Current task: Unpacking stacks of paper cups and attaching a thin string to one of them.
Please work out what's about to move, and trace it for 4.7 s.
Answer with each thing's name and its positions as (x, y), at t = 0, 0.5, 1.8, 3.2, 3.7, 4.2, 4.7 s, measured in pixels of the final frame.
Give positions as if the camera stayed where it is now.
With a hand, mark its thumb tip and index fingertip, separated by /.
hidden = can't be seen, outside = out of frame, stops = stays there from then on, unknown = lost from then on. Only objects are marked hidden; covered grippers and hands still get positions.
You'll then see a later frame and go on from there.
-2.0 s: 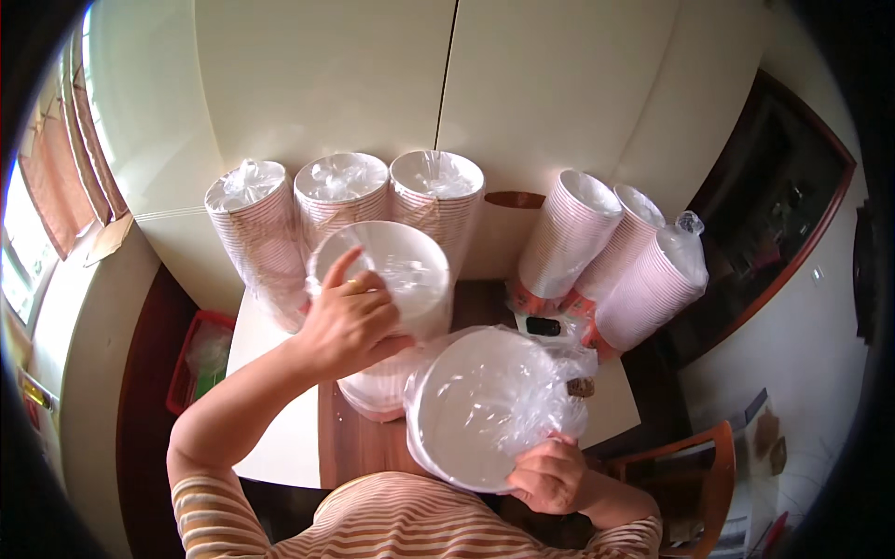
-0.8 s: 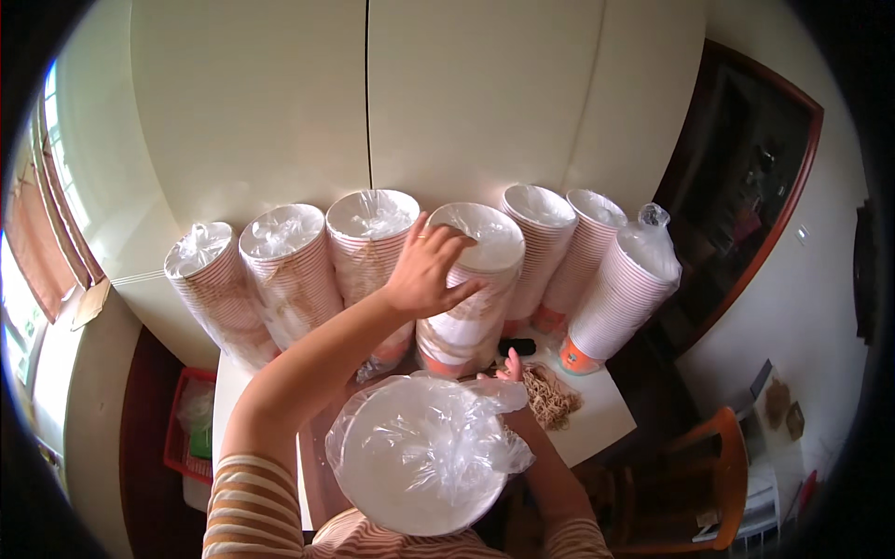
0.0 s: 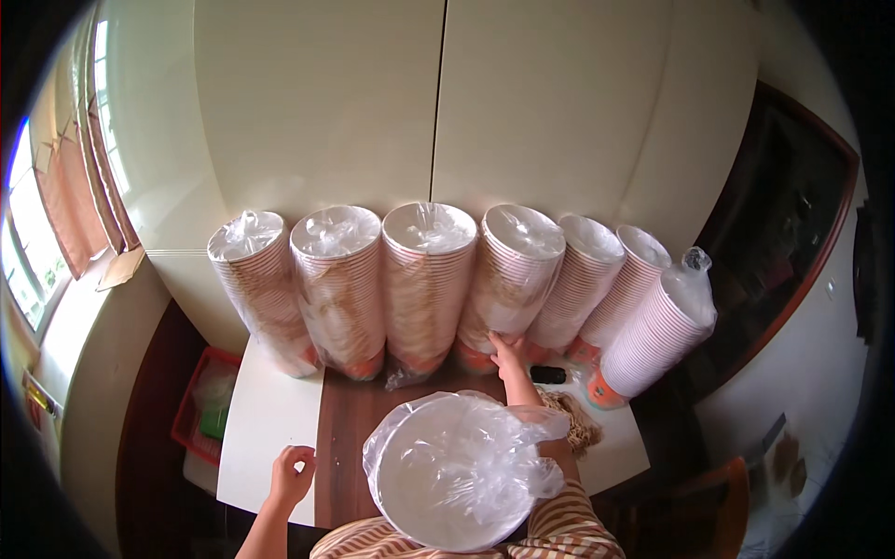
tall stack of nested paper cups: (453, 472) (453, 472) (453, 472) (453, 472) (427, 447) (433, 412) (433, 412)
clear plastic bag: (489, 461) (489, 461) (489, 461) (426, 450) (436, 425) stops
left hand: (311, 460)/(311, 455) (383, 491)/(381, 473) (380, 496)/(370, 475) (361, 448)/(348, 433) (443, 383)/(407, 298) (453, 314)/(442, 309) (471, 303)/(443, 287)
right hand: (488, 333)/(515, 327) (504, 407)/(515, 393) (447, 476)/(441, 475) (447, 372)/(474, 317) (498, 298)/(488, 304) (489, 311)/(469, 303) (429, 362)/(431, 335)

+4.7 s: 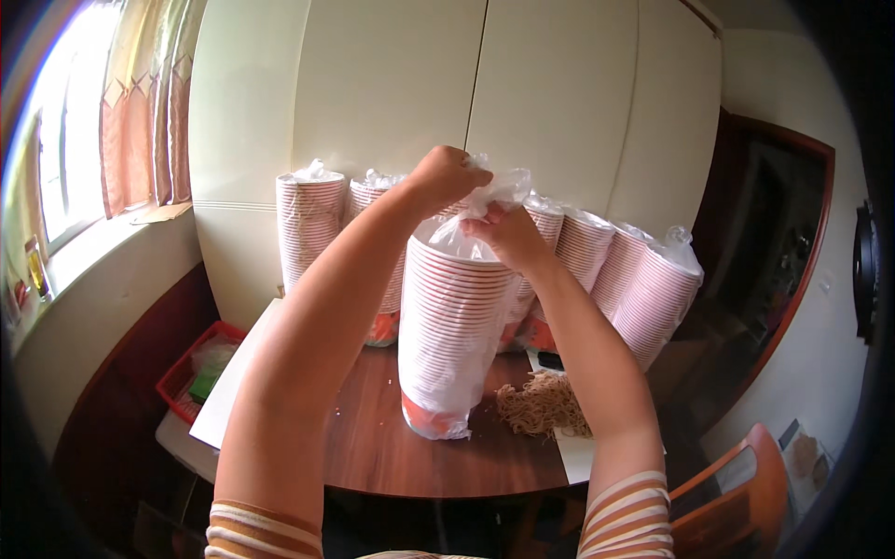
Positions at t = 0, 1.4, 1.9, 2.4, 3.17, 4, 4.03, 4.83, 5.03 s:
tall stack of nested paper cups: (452, 331) (452, 331) (455, 325) (450, 329) (451, 329) (452, 322) (456, 322) (494, 333) (475, 343)
clear plastic bag: (461, 293) (460, 297) (458, 318) (455, 322) (439, 385) (429, 423) (428, 424) (367, 335) (373, 249)
orange and teal paper cup: (435, 418) (435, 418) (444, 422) (433, 423) (433, 423) (426, 412) (425, 413) (383, 333) (431, 315)
left hand: (495, 170)/(475, 180) (398, 180)/(389, 175) (414, 380)/(397, 355) (413, 251)/(401, 228) (430, 291)/(402, 255) (396, 410)/(378, 401) (391, 410)/(375, 402) (361, 337)/(348, 305) (446, 272)/(419, 229)
right hand: (463, 217)/(464, 209) (544, 211)/(528, 208) (489, 363)/(473, 352) (518, 279)/(500, 268) (503, 323)/(506, 306) (470, 267)/(493, 264) (482, 267)/(505, 270) (630, 359)/(617, 338) (525, 377)/(516, 354)

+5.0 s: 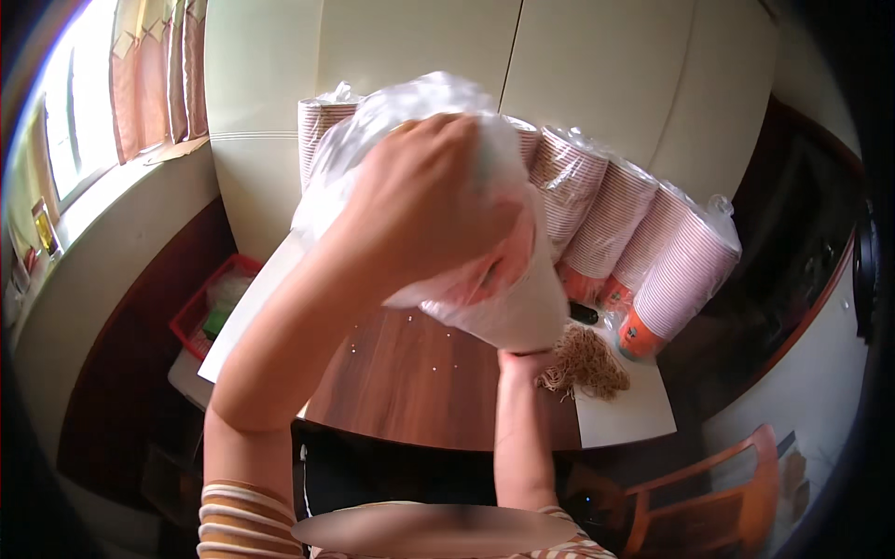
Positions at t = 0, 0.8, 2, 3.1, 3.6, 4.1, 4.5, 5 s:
tall stack of nested paper cups: (510, 286) (499, 270) stops
clear plastic bag: (413, 168) (528, 176) (663, 103) (572, 106) stops
orange and teal paper cup: (468, 252) (532, 219) (519, 197) (519, 197) (519, 197) (519, 197) (519, 197) (522, 186)
left hand: (497, 204)/(467, 152) (544, 170)/(541, 170) (423, 347)/(425, 323) (426, 401)/(422, 386) (425, 401)/(422, 385) (427, 399)/(424, 383) stops
right hand: (557, 330)/(550, 303) (519, 313)/(516, 317) (704, 111)/(709, 93) (575, 133)/(575, 134) (571, 123)/(588, 113) (605, 147)/(608, 143) (561, 196)/(577, 169) (548, 163)/(559, 150)

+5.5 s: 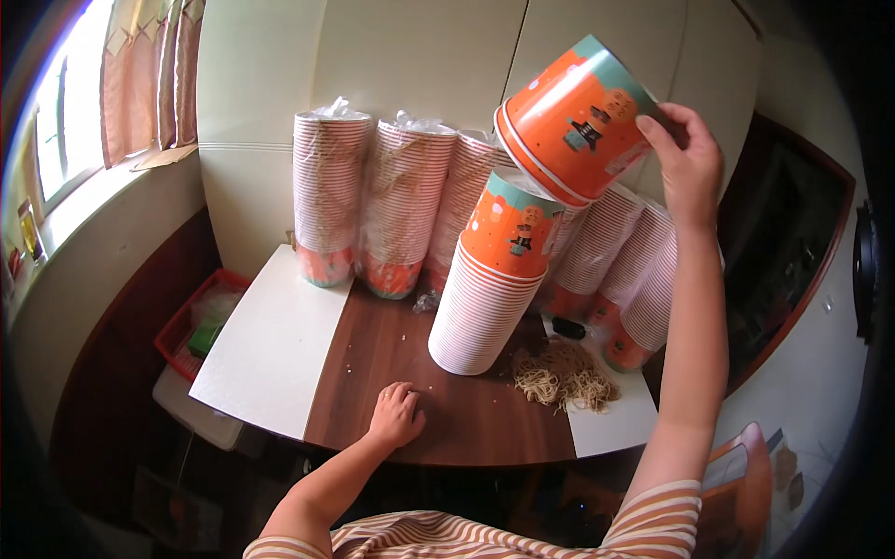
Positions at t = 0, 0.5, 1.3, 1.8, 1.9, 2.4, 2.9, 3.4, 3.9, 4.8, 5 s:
tall stack of nested paper cups: (492, 279) (492, 279) (501, 252) (522, 224) (537, 192) stops
orange and teal paper cup: (580, 116) (411, 277) (405, 298) (420, 296) (411, 295) (418, 292) (465, 345) (469, 378) stops
orange and teal paper cup: (543, 175) (397, 329) (394, 345) (413, 344) (413, 344) (417, 337) (413, 289) (430, 259) stops
orange and teal paper cup: (510, 228) (510, 228) (514, 209) (528, 207) (532, 203) (532, 203) (532, 203) (532, 203) (533, 201) (443, 232) (437, 255)
left hand: (421, 412)/(416, 397) (420, 410)/(416, 395) (379, 340)/(344, 318) (396, 330)/(385, 320) (387, 326)/(386, 322) (397, 337)/(389, 322) (388, 336)/(383, 332) (403, 384)/(395, 369) (411, 390)/(401, 374) stops
right hand: (641, 118)/(651, 110) (430, 295)/(438, 283) (518, 220)/(539, 179) (535, 237)/(548, 202) (478, 275)/(490, 244) (424, 289)/(431, 277) (489, 358)/(495, 346) (560, 244)/(572, 226) (552, 174)/(561, 173) (464, 233)/(477, 225) (457, 251)/(469, 242)

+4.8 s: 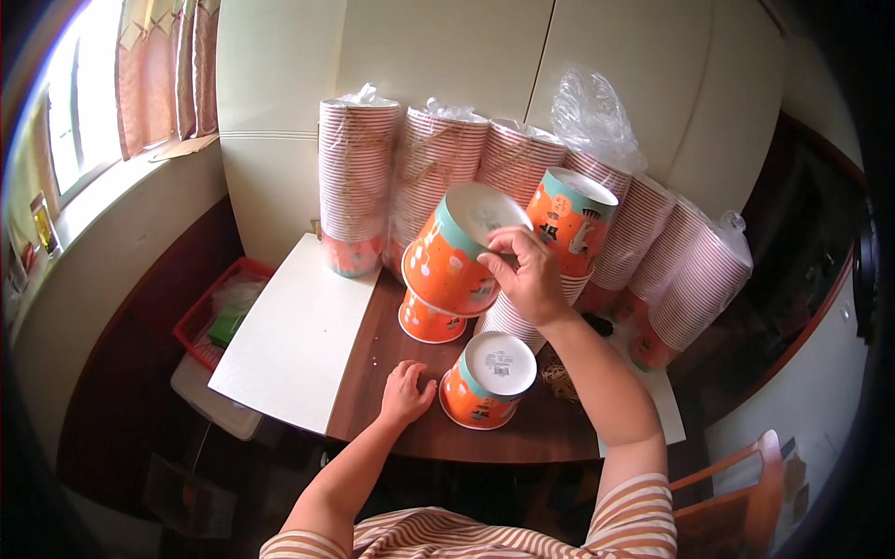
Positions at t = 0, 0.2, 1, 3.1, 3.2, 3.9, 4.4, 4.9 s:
orange and teal paper cup: (487, 380) (487, 380) (487, 380) (487, 380) (487, 380) (464, 356) (534, 392) (538, 390)
orange and teal paper cup: (463, 252) (458, 268) (439, 243) (412, 459) (402, 457) (393, 456) (400, 421) (418, 398)
left hand: (432, 382)/(423, 367) (429, 381)/(421, 367) (429, 380)/(420, 366) (364, 437)/(365, 427) (355, 436)/(357, 426) (339, 442)/(340, 429) (349, 415)/(347, 401) (367, 392)/(363, 393)
right hand: (484, 256)/(498, 248) (479, 266)/(491, 257) (464, 231)/(477, 229) (502, 440)/(513, 418) (504, 433)/(517, 410) (488, 383)/(497, 374) (554, 416)/(562, 404) (457, 437)/(467, 402)

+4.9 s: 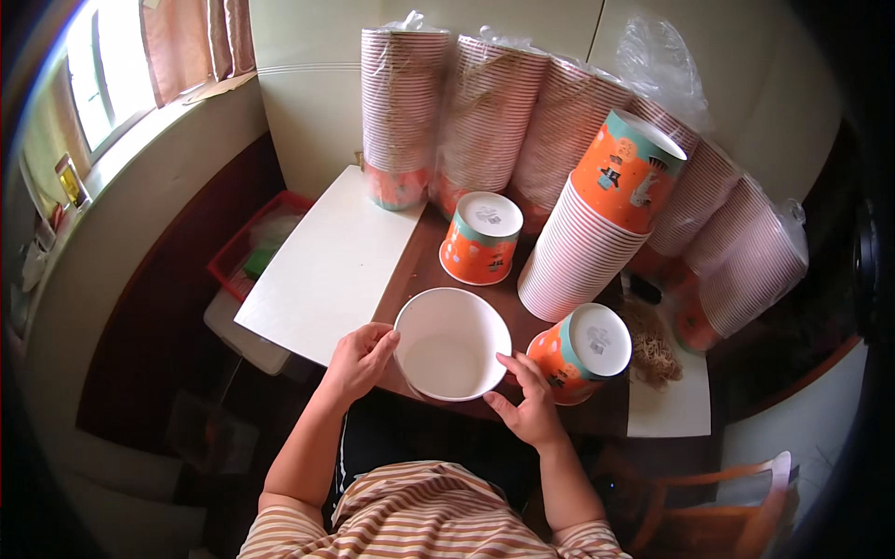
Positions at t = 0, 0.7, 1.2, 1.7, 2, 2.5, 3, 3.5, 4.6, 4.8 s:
thin tan string: hidden hidden hidden hidden (633, 337) (663, 315) (718, 301) (569, 444) (518, 445) (530, 450)
left hand: (397, 334)/(393, 334) (383, 334)/(388, 327) (431, 458)/(431, 459) (452, 467)/(454, 462) (469, 468)/(472, 463) (470, 467)/(475, 462) (470, 452)/(475, 447) (515, 464)/(524, 468) (456, 448)/(458, 463) (476, 455)/(471, 472)
right hand: (487, 393)/(503, 356) (522, 368)/(533, 335) (655, 358)/(655, 361) (620, 374)/(620, 368) (625, 352)/(627, 346) (693, 289)/(688, 296) (748, 285)/(739, 303) (637, 410)/(617, 426) (588, 442)/(585, 454) (579, 468)/(580, 440)

